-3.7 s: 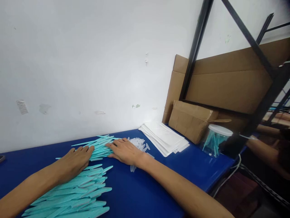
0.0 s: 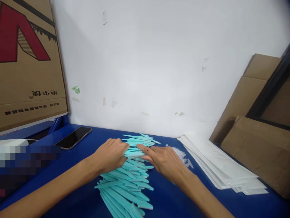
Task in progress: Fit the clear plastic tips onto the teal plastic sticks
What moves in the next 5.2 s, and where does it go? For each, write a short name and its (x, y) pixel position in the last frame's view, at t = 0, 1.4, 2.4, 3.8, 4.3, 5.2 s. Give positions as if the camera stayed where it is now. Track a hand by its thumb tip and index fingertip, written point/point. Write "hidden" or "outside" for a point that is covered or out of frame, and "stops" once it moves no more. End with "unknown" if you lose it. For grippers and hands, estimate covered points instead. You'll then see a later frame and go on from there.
bunch of teal plastic sticks: (133, 152) (136, 159) (138, 158) (135, 147) (136, 149) (139, 156)
clear plastic tip: hidden hidden hidden hidden (175, 150) (153, 148)
left hand: (120, 155)/(122, 155) (125, 162)/(124, 163) (140, 161)/(124, 167) (133, 156)/(115, 154) (135, 158)/(116, 156) (139, 158)/(122, 161)
right hand: (143, 156)/(140, 148) (141, 163)/(139, 156) (153, 148)/(147, 153) (173, 146)/(173, 151) (175, 150)/(173, 151) (155, 148)/(152, 148)

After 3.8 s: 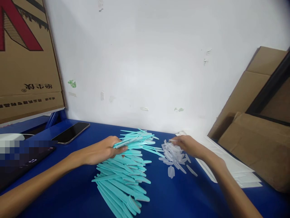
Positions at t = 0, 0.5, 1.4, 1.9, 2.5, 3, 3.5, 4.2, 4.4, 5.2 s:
bunch of teal plastic sticks: (132, 142) (133, 144) (136, 151) (133, 139) (135, 140) (134, 139) (131, 134) (131, 133) (133, 137) (133, 137)
clear plastic tip: hidden (173, 146) (151, 142) (172, 127) (157, 133) (156, 135) (161, 135) (159, 135) (150, 140) hidden
left hand: (130, 151)/(112, 149) (132, 152)/(113, 150) (136, 153)/(118, 156) (131, 149)/(113, 148) (132, 152)/(115, 150) (133, 152)/(115, 150) (132, 143)/(116, 145) (132, 140)/(119, 148) (135, 142)/(122, 151) (133, 141)/(121, 150)
right hand: (171, 141)/(171, 146) (173, 146)/(171, 146) (152, 142)/(150, 143) (171, 126)/(169, 130) (161, 135)/(156, 136) (158, 134)/(156, 137) (162, 132)/(159, 134) (162, 132)/(158, 135) (150, 141)/(147, 141) (168, 142)/(168, 145)

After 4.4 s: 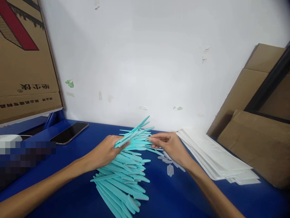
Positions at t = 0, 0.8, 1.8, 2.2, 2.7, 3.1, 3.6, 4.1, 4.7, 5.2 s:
bunch of teal plastic sticks: (131, 136) (131, 136) (134, 139) (127, 131) (132, 136) (132, 137) (134, 143) (133, 147) stops
clear plastic tip: hidden (168, 142) (141, 142) (158, 132) (173, 142) hidden hidden hidden hidden hidden
clear plastic tip: hidden hidden hidden hidden hidden (171, 145) (162, 127) (134, 154) (130, 156) (133, 155)
left hand: (133, 141)/(120, 150) (132, 140)/(120, 149) (133, 142)/(125, 153) (125, 135)/(119, 143) (133, 145)/(121, 149) (134, 147)/(122, 150) (131, 148)/(123, 157) (114, 154)/(122, 151) (115, 155)/(123, 149) (118, 154)/(122, 151)
right hand: (148, 140)/(146, 140) (167, 141)/(167, 143) (142, 141)/(139, 147) (160, 129)/(158, 133) (172, 141)/(172, 145) (171, 145)/(172, 148) (169, 127)/(162, 127) (136, 153)/(137, 147) (132, 154)/(138, 167) (136, 153)/(138, 164)

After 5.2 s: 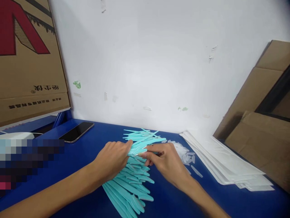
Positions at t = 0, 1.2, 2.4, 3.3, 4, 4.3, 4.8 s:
bunch of teal plastic sticks: (138, 148) (140, 149) (136, 140) (136, 146) stops
clear plastic tip: hidden hidden (174, 146) (136, 149) (139, 152) (137, 148) (137, 149)
left hand: (123, 154)/(127, 151) (123, 155)/(129, 151) (131, 142)/(126, 151) (131, 148)/(130, 156) (122, 154)/(127, 155) (122, 151)/(126, 152) (128, 150)/(129, 157)
right hand: (141, 153)/(143, 164) (144, 155)/(142, 165) (176, 149)/(174, 146) (142, 151)/(140, 145) (145, 149)/(147, 157) (147, 147)/(142, 148) (144, 149)/(142, 155)

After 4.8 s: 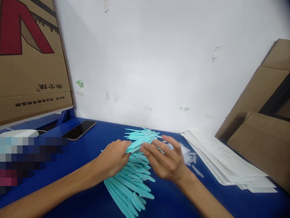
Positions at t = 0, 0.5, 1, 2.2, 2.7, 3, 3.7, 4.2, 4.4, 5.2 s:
bunch of teal plastic sticks: (138, 145) (137, 146) (137, 141) (140, 139) (145, 151) (143, 147) (139, 149) (132, 140) (130, 141) (131, 147)
clear plastic tip: (139, 148) (138, 148) (149, 144) hidden hidden hidden hidden hidden hidden hidden
left hand: (130, 149)/(130, 155) (130, 150)/(129, 157) (122, 148)/(125, 150) (135, 142)/(134, 149) (132, 154)/(129, 153) (129, 152)/(129, 151) (125, 152)/(128, 151) (132, 146)/(125, 137) (133, 142)/(126, 140) (133, 151)/(127, 145)
right hand: (145, 148)/(143, 154) (143, 148)/(142, 148) (155, 144)/(157, 154) (162, 133)/(150, 137) (159, 135)/(144, 137) (173, 129)/(156, 128) (162, 133)/(147, 132) (152, 141)/(146, 139) (162, 134)/(155, 136) (161, 151)/(161, 150)

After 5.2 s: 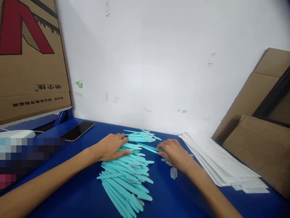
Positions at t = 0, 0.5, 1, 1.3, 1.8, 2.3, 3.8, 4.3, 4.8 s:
few loose teal plastic sticks: (150, 148) (148, 146) (148, 143) (143, 142) hidden hidden hidden hidden hidden
left hand: (132, 152)/(126, 146) (131, 146)/(125, 147) (130, 143)/(125, 145) (134, 144)/(137, 132) (137, 150)/(130, 155) (130, 139)/(126, 147) (127, 139)/(124, 144) (127, 143)/(128, 144) (127, 144)/(128, 145)
right hand: (159, 152)/(159, 151) (160, 150)/(158, 149) (168, 148)/(159, 143) (164, 150)/(151, 144) (149, 148)/(139, 145) (165, 137)/(161, 138) (150, 149)/(148, 149) (150, 145)/(145, 131) (144, 148)/(143, 135)

